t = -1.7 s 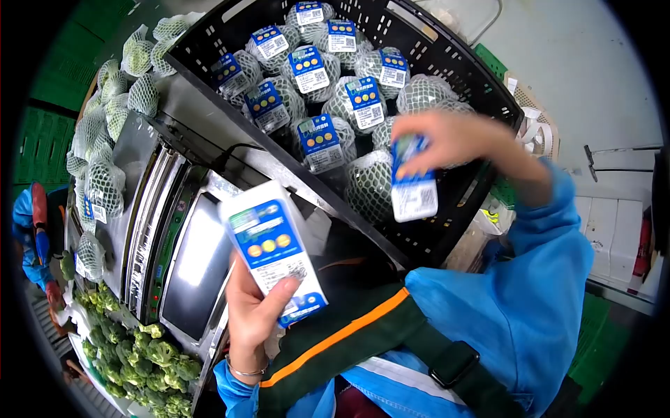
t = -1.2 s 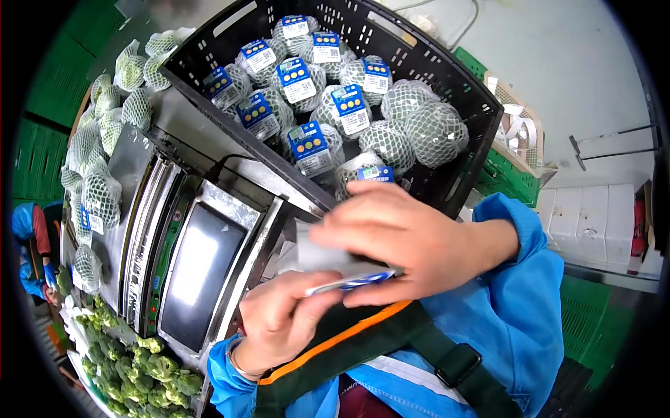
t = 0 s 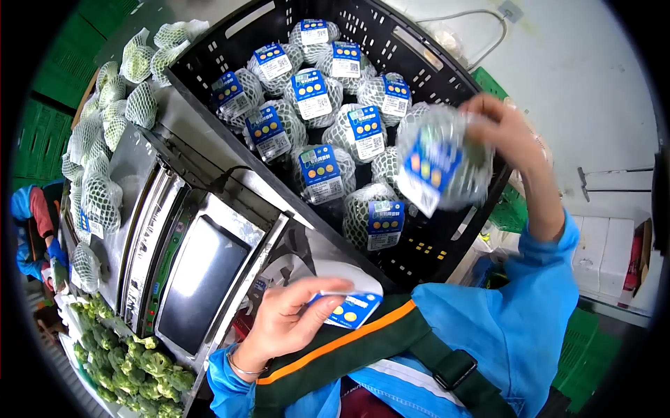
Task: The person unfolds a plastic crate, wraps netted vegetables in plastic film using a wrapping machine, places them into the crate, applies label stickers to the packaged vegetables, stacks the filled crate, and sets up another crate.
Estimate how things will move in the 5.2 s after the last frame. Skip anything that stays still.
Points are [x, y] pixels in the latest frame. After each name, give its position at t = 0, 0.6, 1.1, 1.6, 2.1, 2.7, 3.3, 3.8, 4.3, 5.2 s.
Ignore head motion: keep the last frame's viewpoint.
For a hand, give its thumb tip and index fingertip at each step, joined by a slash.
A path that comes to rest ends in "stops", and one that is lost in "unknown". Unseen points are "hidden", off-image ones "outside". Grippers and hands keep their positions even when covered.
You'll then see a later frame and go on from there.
strip of blue label stickers: [345, 303] [369, 261] [365, 282] [332, 280] [262, 352] [228, 364] [219, 349] [207, 352] [207, 352] hidden
wrapped netted broccoli: [445, 157] [312, 109] stops
wrapped netted broccoli: [86, 268] [86, 268] [86, 268] [86, 268] [86, 268] [86, 268] [86, 268] [84, 264] [86, 278] [267, 143]
wrapped netted broccoli: [98, 206] [98, 206] [98, 206] [98, 206] [98, 206] [98, 206] [98, 206] [97, 202] [119, 186] [436, 133]
blue and white label sticker: [428, 172] [319, 89] stops
blue and white label sticker: hidden [455, 146] [434, 128] [433, 124] [433, 124] hidden hidden hidden hidden hidden
blue and white label sticker: hidden hidden hidden [442, 178] [405, 190] hidden hidden hidden hidden hidden
left hand: [341, 302]/[342, 286] [365, 287]/[357, 282] [346, 290]/[338, 263] [326, 297]/[312, 258] [256, 350]/[250, 341] [228, 359]/[224, 354] [216, 353]/[217, 356] [89, 267]/[67, 265] [78, 291]/[68, 290] [228, 159]/[216, 78]
right hand: [467, 130]/[464, 118] [486, 117]/[471, 97] [435, 141]/[434, 109] [443, 159]/[434, 147] [414, 185]/[421, 182] [409, 136]/[413, 121] [391, 150]/[392, 134] [77, 251]/[69, 244] [76, 214]/[89, 178] [484, 171]/[459, 137]

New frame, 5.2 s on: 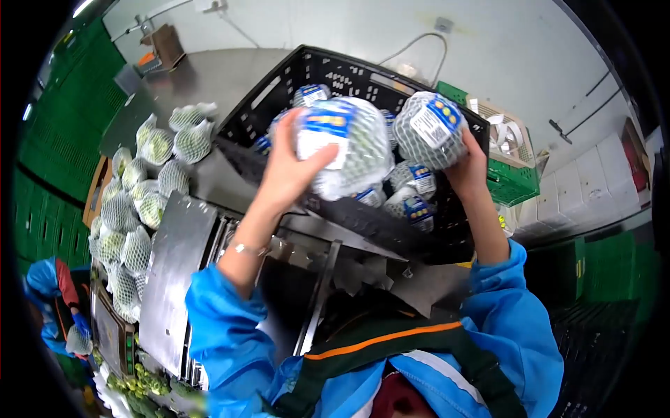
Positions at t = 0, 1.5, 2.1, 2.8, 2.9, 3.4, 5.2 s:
black folding crate: [356, 162] [510, 275] outside outside outside outside outside
wrapped netted broccoli: [343, 146] outside stops
wrapped netted broccoli: [430, 130] outside stops
left hand: [334, 148]/[303, 111] [483, 141]/[470, 140] [509, 389]/[510, 385] outside outside outside outside
right hand: [467, 129]/[445, 118] [515, 339]/[509, 339] outside outside outside unknown

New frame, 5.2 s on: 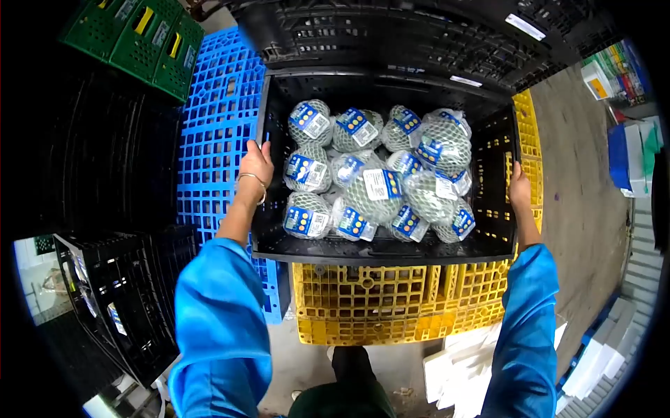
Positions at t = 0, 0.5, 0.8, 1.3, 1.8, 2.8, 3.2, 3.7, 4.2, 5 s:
left hand: [267, 143]/[255, 147] [271, 151]/[254, 150] [262, 369]/[251, 355] outside unknown
right hand: [516, 162]/[517, 172] [472, 215]/[489, 200] [363, 402]/[367, 397] outside unknown

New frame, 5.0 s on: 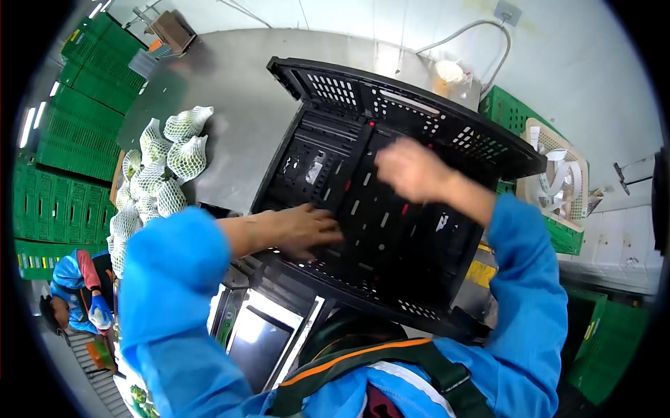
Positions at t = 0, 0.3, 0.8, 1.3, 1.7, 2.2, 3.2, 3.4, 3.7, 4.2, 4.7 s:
black folding crate: [387, 199] [385, 204] [357, 230] [299, 245] [266, 253] stops
netted broccoli: hidden hidden hidden [144, 292] [144, 292] [120, 304] [145, 350] [145, 350] [160, 324] [252, 374] [256, 384]
clear plastic film sheet: hidden hidden hidden hidden hidden hidden [167, 393] [133, 341] [161, 335] [225, 377] [238, 391]
left hand: [317, 257]/[337, 238] [314, 249]/[308, 238] [175, 287]/[175, 257] unknown
right hand: [394, 182]/[388, 175] [391, 260]/[405, 256] [399, 351]/[403, 322] unknown

